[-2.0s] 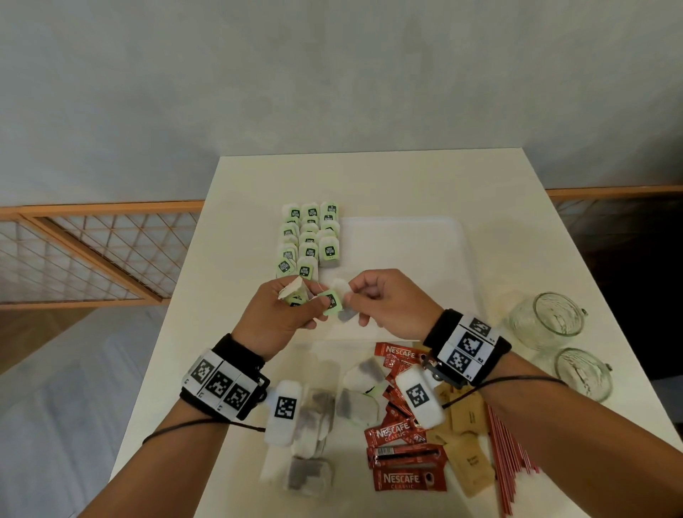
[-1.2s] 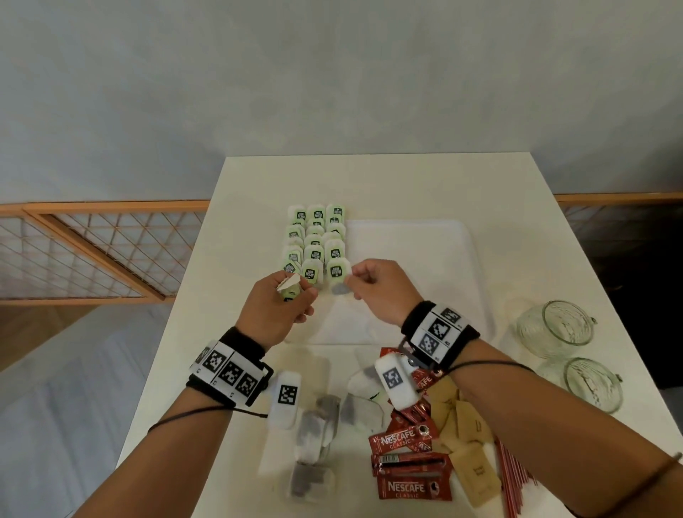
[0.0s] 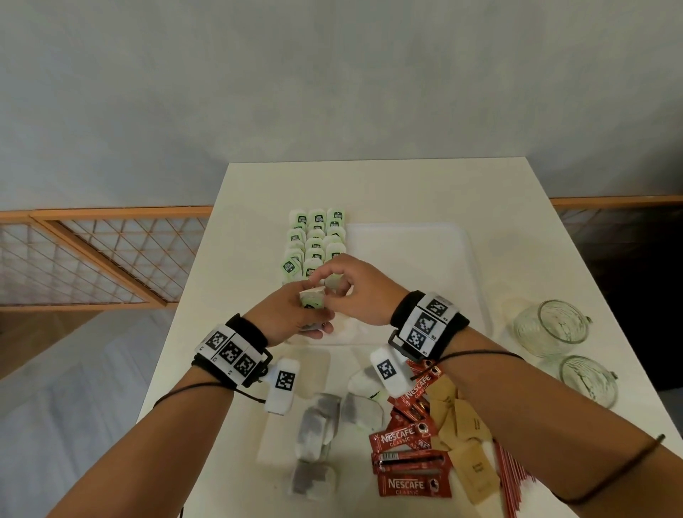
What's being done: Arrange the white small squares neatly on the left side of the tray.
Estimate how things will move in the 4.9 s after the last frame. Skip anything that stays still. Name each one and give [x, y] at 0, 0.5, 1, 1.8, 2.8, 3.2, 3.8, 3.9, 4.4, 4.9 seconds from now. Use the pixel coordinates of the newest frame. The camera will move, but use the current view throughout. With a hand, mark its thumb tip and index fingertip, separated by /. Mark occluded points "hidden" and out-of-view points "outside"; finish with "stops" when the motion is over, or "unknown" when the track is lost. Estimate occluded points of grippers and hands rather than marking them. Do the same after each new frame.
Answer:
white tea bag with green tag: [314, 297] [328, 267] [329, 277] [367, 251] [321, 279] [305, 273] [292, 287] stops
white tea bag with green tag: hidden [306, 305] [296, 288] [261, 284] [281, 291] [265, 308] [260, 320] [261, 321] [262, 299] [264, 297]
left hand: [330, 316]/[334, 304] [333, 316]/[330, 305] [327, 295]/[320, 282] [280, 266]/[281, 276] [313, 292]/[298, 296] [281, 314]/[287, 304] [259, 326]/[282, 309] [261, 323]/[283, 310] [273, 301]/[293, 293] [276, 294]/[291, 295]
right hand: [324, 298]/[313, 286] [334, 250]/[336, 257] [336, 266]/[339, 274] [375, 240]/[373, 247] [331, 288]/[333, 297] [316, 277]/[325, 290] [301, 290]/[318, 294] [300, 287]/[312, 297] [305, 334]/[286, 327] [311, 309]/[305, 309]

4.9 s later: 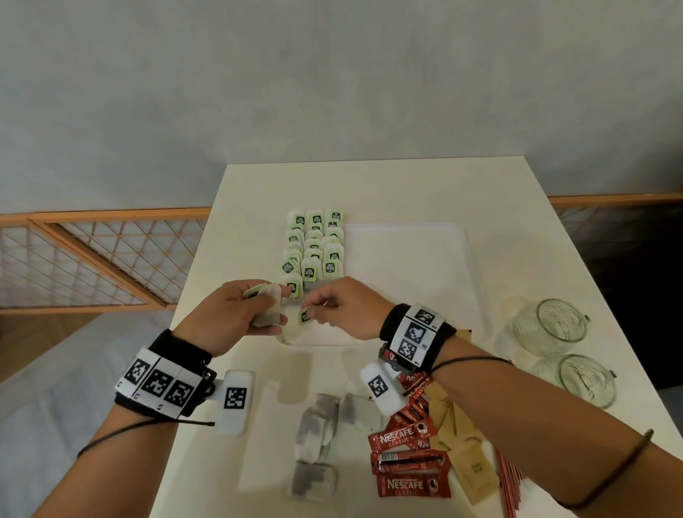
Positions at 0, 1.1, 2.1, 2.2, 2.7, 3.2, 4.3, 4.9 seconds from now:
white tea bag with green tag: [268, 305] [303, 308] [310, 286] stops
white tea bag with green tag: [261, 298] [277, 305] [277, 303] [279, 303] [302, 298] [337, 272] [330, 287] [332, 291]
left hand: [274, 295]/[289, 296] [302, 311]/[300, 307] [278, 312]/[286, 306] [280, 312]/[285, 304] [304, 307]/[305, 300] [308, 314]/[306, 309] [303, 301]/[302, 298] [323, 414]/[329, 374]
right hand: [309, 310]/[303, 309] [309, 311]/[312, 315] [315, 290]/[323, 289] [313, 288]/[325, 281] [311, 293]/[317, 300] [342, 274]/[353, 287] [338, 282]/[350, 290] [366, 366]/[366, 360]

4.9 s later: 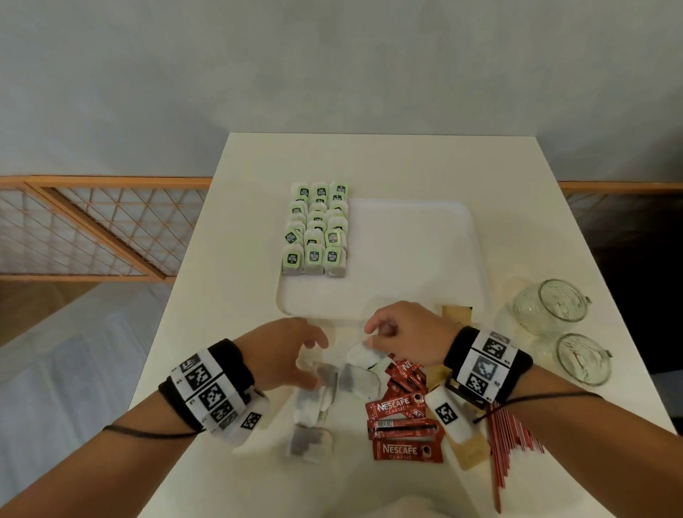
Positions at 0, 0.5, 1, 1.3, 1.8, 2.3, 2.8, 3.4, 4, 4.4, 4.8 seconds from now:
white tea bag with green tag: [359, 381] [359, 381] [359, 381] [359, 381] [359, 381] [359, 381] [359, 381] [355, 380] [354, 383] [358, 372] [360, 354]
white tea bag with green tag: [311, 442] [311, 442] [311, 442] [311, 442] [311, 442] [311, 442] [311, 442] [311, 442] [311, 442] [311, 442] [323, 424]
white tea bag with green tag: [326, 381] [326, 381] [326, 381] [326, 381] [326, 381] [326, 381] [326, 381] [323, 392] [316, 398] hidden hidden
white tea bag with green tag: [364, 354] [369, 351] [366, 333] [368, 353] [365, 336] [356, 319] [323, 322] [313, 372] [304, 359] [307, 400] [311, 412]
white tea bag with green tag: [308, 404] [309, 400] [326, 346] [336, 330] [345, 327] [340, 317] [315, 319] hidden hidden hidden hidden
left hand: [322, 381]/[330, 344] [320, 397]/[324, 376] [333, 336]/[337, 330] [345, 311]/[354, 317] [359, 312]/[338, 313] [369, 341]/[371, 307] [350, 333]/[337, 333] [326, 392]/[319, 377] [311, 381]/[300, 377] [322, 429]/[313, 407] [314, 434]/[298, 419]
right hand: [367, 338]/[367, 332] [368, 351]/[370, 348] [367, 324]/[369, 327] [363, 345]/[352, 319] [362, 326]/[362, 323] [359, 315]/[369, 309] [354, 327]/[353, 334] [355, 379]/[355, 365] [352, 389]/[357, 373] [357, 370]/[363, 365] [360, 352]/[355, 347]

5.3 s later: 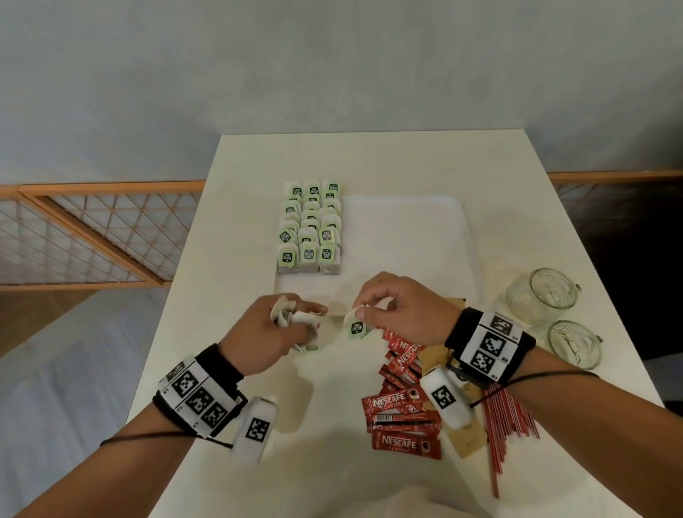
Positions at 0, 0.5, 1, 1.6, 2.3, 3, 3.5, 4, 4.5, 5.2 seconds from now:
white tea bag with green tag: [356, 324] [340, 291] [317, 288] [283, 272] [286, 262] stops
white tea bag with green tag: [306, 329] [314, 305] [296, 303] [265, 302] [280, 298] [316, 277] [308, 278] [314, 276] [308, 271] hidden
white tea bag with green tag: [286, 313] [297, 294] [278, 290] [238, 290] [248, 288] [281, 280] [279, 272] [277, 278] [258, 292] [262, 283]
left hand: [317, 335]/[316, 335] [329, 306]/[327, 291] [308, 293]/[305, 303] [272, 299]/[273, 314] [277, 300]/[281, 299] [309, 282]/[312, 279] [305, 275]/[307, 276] [309, 282]/[307, 284] [280, 309]/[285, 294] [296, 302]/[285, 301]
right hand: [358, 310]/[355, 311] [342, 278]/[337, 280] [327, 293]/[332, 301] [290, 276]/[302, 290] [277, 289]/[288, 299] [319, 276]/[327, 282] [324, 280]/[312, 274] [321, 282]/[328, 294] [317, 273]/[334, 282] [300, 279]/[293, 268]

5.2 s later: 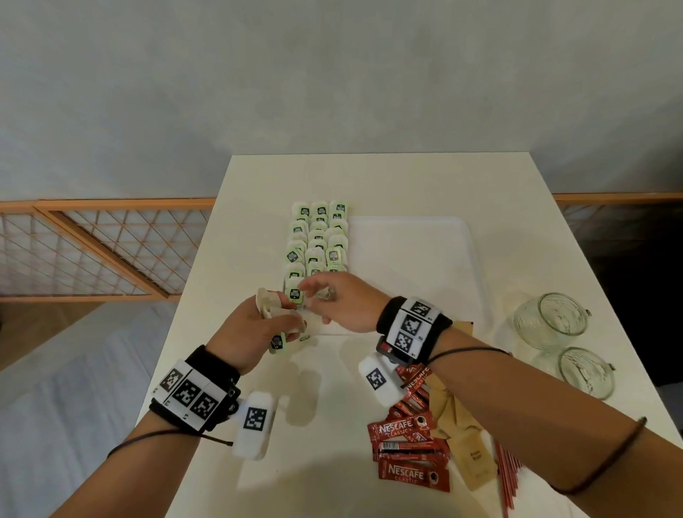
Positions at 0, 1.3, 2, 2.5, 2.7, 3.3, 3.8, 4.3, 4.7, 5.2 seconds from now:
white tea bag with green tag: [270, 304] [312, 302] [289, 290] [295, 295] [296, 299] [288, 304] [296, 308] [311, 304] [316, 295] [322, 291]
white tea bag with green tag: hidden hidden hidden hidden hidden hidden hidden hidden [316, 319] [290, 297]
left hand: [303, 324]/[293, 323] [346, 318]/[334, 303] [317, 283]/[303, 305] [323, 293]/[319, 304] [321, 299]/[318, 308] [313, 320]/[317, 304] [307, 331]/[322, 302] [317, 335]/[333, 313] [332, 322]/[335, 317] [319, 302]/[315, 297]
right hand: [308, 300]/[301, 289] [341, 283]/[340, 289] [341, 303]/[342, 305] [335, 298]/[340, 300] [334, 309]/[339, 313] [347, 299]/[352, 311] [335, 286]/[341, 292] [322, 296]/[322, 299] [320, 284]/[326, 292] [327, 281]/[329, 288]

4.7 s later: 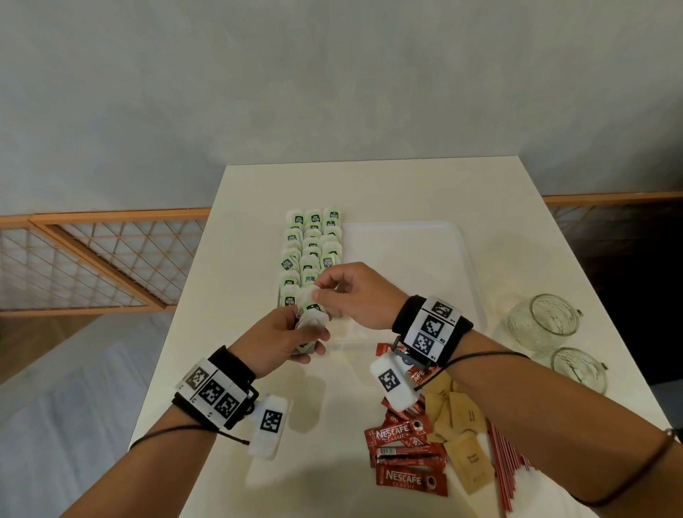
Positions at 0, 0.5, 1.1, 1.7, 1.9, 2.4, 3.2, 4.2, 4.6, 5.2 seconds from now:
white tea bag with green tag: [309, 302] [316, 298] [300, 307] [292, 317] [291, 317] [291, 318] [290, 318] hidden hidden hidden
white tea bag with green tag: [311, 326] [284, 305] [260, 306] [265, 309] [276, 317] [303, 313] [309, 319] stops
white tea bag with green tag: hidden [280, 304] [255, 305] [260, 307] [268, 312] [279, 309] [273, 308] [308, 305] [340, 302] [330, 318]
left hand: [325, 328]/[330, 324] [313, 309]/[309, 304] [267, 317]/[274, 305] [273, 323]/[272, 304] [285, 331]/[283, 307] [297, 319]/[295, 305] [277, 315]/[287, 311] [307, 309]/[305, 312] [309, 323]/[312, 316] [310, 328]/[315, 321]
right hand: [313, 291]/[319, 299] [321, 288]/[323, 295] [310, 310]/[314, 323] [293, 316]/[317, 329] [294, 312]/[298, 317] [308, 309]/[313, 315] [316, 323]/[335, 334] [317, 309]/[319, 315] [345, 303]/[357, 314] [333, 311]/[344, 304]

